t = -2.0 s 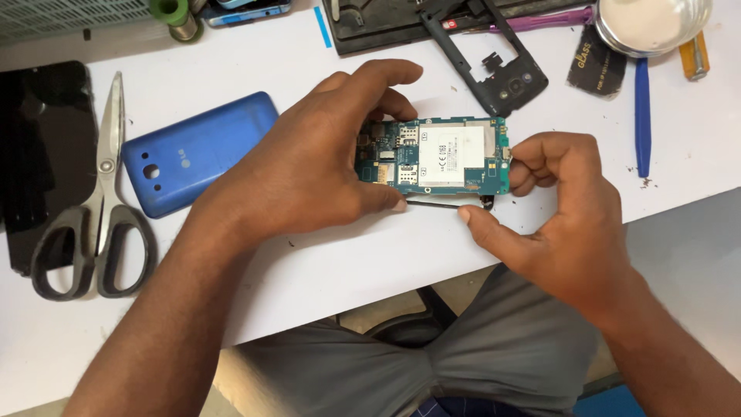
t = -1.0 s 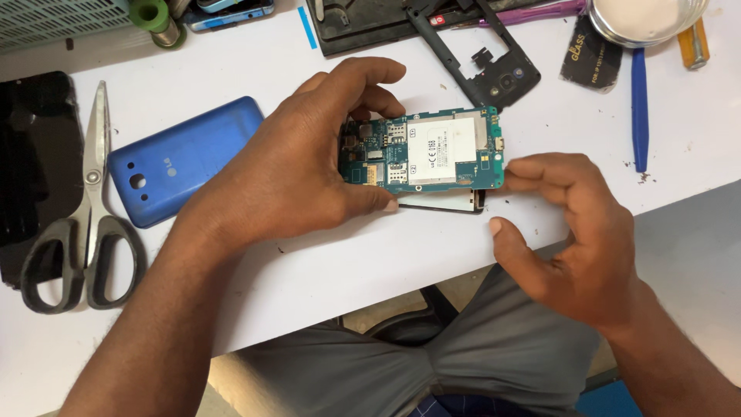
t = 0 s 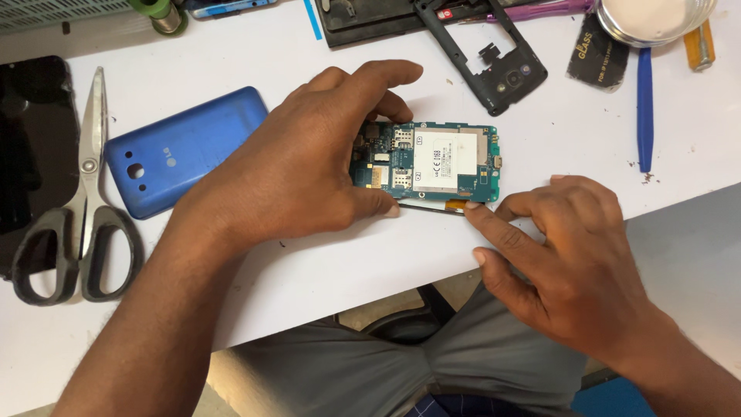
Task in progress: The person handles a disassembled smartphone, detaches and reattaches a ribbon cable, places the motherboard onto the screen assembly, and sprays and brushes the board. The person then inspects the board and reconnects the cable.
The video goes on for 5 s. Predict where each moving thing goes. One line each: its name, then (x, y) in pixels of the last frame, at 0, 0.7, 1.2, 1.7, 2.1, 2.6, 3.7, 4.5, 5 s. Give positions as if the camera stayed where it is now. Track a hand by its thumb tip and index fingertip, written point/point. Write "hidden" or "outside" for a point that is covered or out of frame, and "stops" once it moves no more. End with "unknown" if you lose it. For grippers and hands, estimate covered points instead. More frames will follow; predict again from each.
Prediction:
disassembled smartphone with green motherboard: (419, 161) (418, 172) (425, 168) (427, 166) (431, 166) (439, 163) (424, 161) (421, 166) (421, 167)
left hand: (396, 211)/(416, 72) (384, 210)/(414, 71) (396, 205)/(419, 64) (394, 205)/(418, 61) (344, 199)/(371, 59) (358, 192)/(383, 52) (363, 205)/(381, 70) (383, 198)/(389, 82) (388, 210)/(395, 91)
right hand: (480, 258)/(471, 213) (487, 237)/(506, 164) (489, 218)/(497, 136) (495, 212)/(505, 129) (505, 206)/(524, 119) (512, 202)/(530, 121) (496, 205)/(498, 121) (487, 190)/(491, 124) (483, 199)/(485, 135)

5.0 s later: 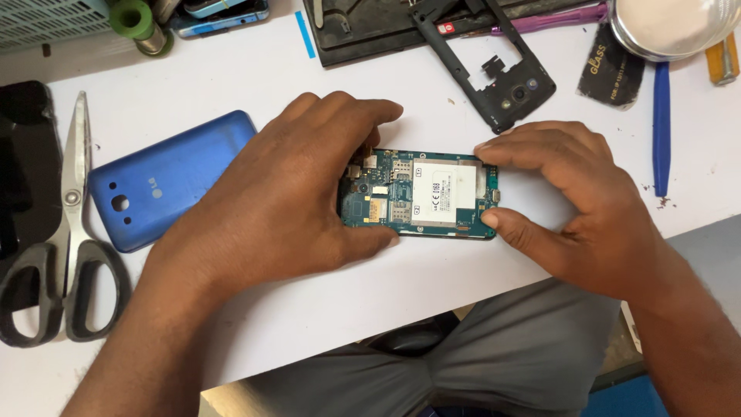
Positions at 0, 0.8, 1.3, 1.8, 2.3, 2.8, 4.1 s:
disassembled smartphone with green motherboard: (419, 193) (421, 190) (418, 193) (414, 199) (422, 182) (420, 183) (472, 139)
left hand: (384, 239)/(391, 116) (384, 240)/(383, 153) (383, 244)/(378, 161) (380, 249)/(386, 148) (392, 235)/(402, 127) (389, 234)/(404, 137) (369, 176)/(410, 69)
right hand: (484, 225)/(487, 159) (493, 226)/(504, 153) (488, 245)/(492, 170) (484, 248)/(489, 165) (517, 185)/(495, 151) (507, 192)/(493, 168) (558, 135)/(535, 128)

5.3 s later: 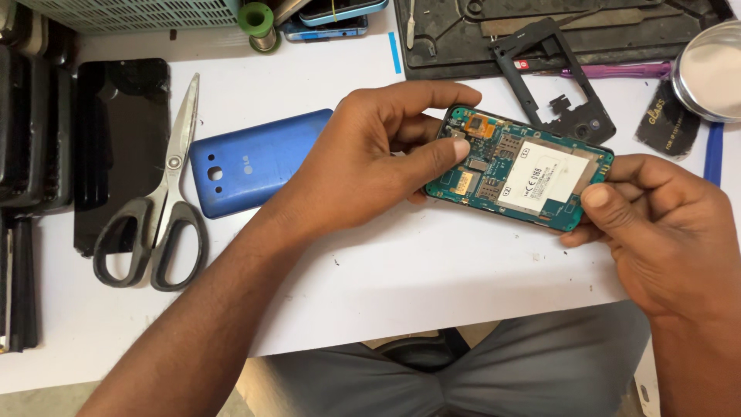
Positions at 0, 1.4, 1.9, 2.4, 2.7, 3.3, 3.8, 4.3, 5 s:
disassembled smartphone with green motherboard: (519, 169) (495, 180) (494, 179) (491, 180) (502, 185) (506, 206) (501, 213) (500, 220) (504, 219)
left hand: (461, 149)/(475, 97) (448, 154)/(453, 123) (443, 151)/(448, 121) (444, 153)/(450, 122) (449, 155)/(454, 120) (452, 187)/(463, 146) (496, 210)/(487, 188) (496, 218)/(502, 196) (495, 213)/(507, 194)
right hand: (596, 186)/(585, 177) (570, 202)/(559, 200) (583, 199)/(558, 193) (568, 204)/(557, 199) (569, 228)/(571, 203) (545, 225)/(552, 207) (534, 227)/(536, 209) stops

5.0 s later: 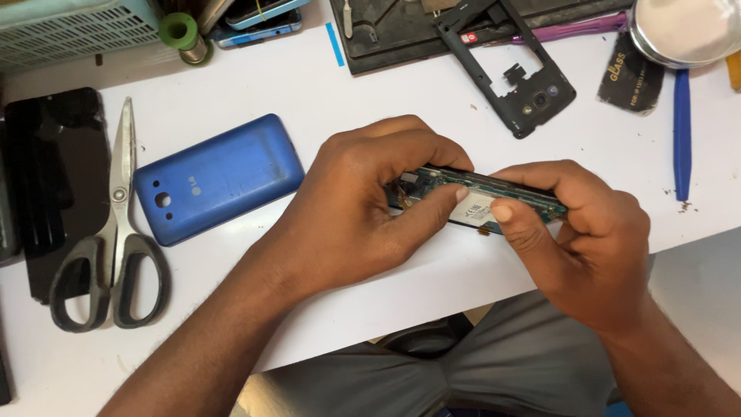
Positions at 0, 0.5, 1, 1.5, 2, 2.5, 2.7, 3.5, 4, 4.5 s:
disassembled smartphone with green motherboard: (470, 200) (472, 193) (484, 183) (487, 183) (500, 150) (493, 121) (491, 124) (477, 140) (466, 144) (464, 172)
left hand: (456, 197)/(467, 175) (436, 175)/(449, 150) (413, 150)/(443, 142) (427, 140)/(452, 135) (433, 167)/(450, 149) (412, 138)/(426, 114) (429, 157)/(426, 125) (451, 173)/(426, 112) (445, 172)/(421, 98) (452, 179)/(423, 118)
right hand: (501, 208)/(503, 186) (505, 196)/(508, 177) (531, 178)/(520, 160) (540, 173)/(524, 162) (579, 142)/(552, 144) (544, 158)/(527, 139) (540, 159)/(531, 141) (552, 153)/(518, 153) (563, 138)/(516, 164) (531, 174)/(513, 181)

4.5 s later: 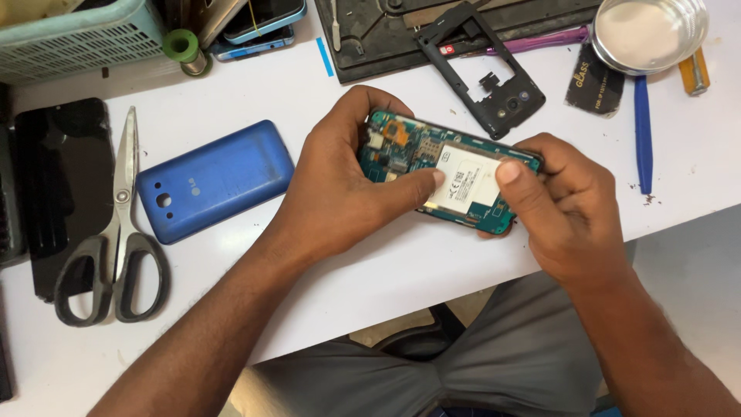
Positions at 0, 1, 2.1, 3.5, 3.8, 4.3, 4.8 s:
disassembled smartphone with green motherboard: (447, 171) (466, 206) (466, 177) (488, 142) (490, 143) (490, 144) (483, 153)
left hand: (435, 177)/(407, 123) (456, 213)/(471, 189) (403, 174)/(410, 129) (418, 159)/(434, 136) (416, 156)/(429, 140) (415, 138)/(432, 150) (412, 131)/(432, 120)
right hand: (508, 172)/(493, 180) (489, 210)/(490, 193) (509, 167)/(503, 159) (553, 138)/(543, 132) (552, 140)/(541, 135) (552, 140)/(541, 135) (542, 146)/(532, 143)

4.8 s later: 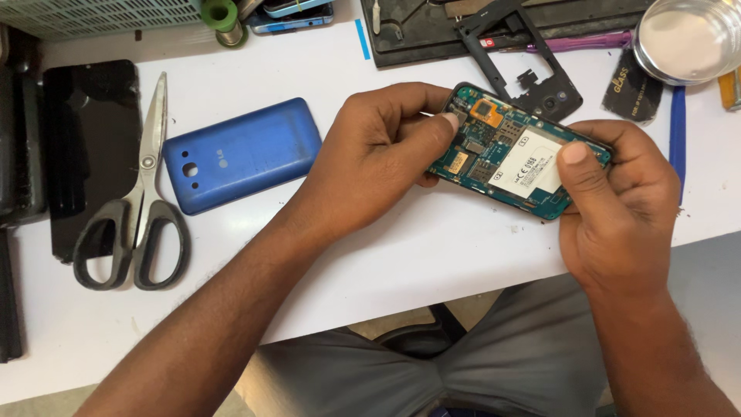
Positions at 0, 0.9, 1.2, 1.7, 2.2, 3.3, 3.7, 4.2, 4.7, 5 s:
disassembled smartphone with green motherboard: (516, 152) (518, 134) (515, 135) (507, 133) (488, 122) (475, 159) (450, 178) (448, 179) (477, 164) (489, 157)
left hand: (449, 122)/(467, 113) (450, 112)/(462, 88) (468, 174)/(465, 81) (459, 167)/(449, 88) (442, 152)/(428, 81) (425, 197)/(440, 97) (409, 230)/(403, 142) (419, 224)/(406, 141) (435, 210)/(441, 117) (445, 206)/(449, 111)
right hand: (577, 149)/(565, 146) (542, 163)/(548, 130) (540, 170)/(552, 136) (545, 165)/(543, 134) (549, 181)/(525, 135) (553, 144)/(507, 166) (666, 97)/(674, 68) unknown

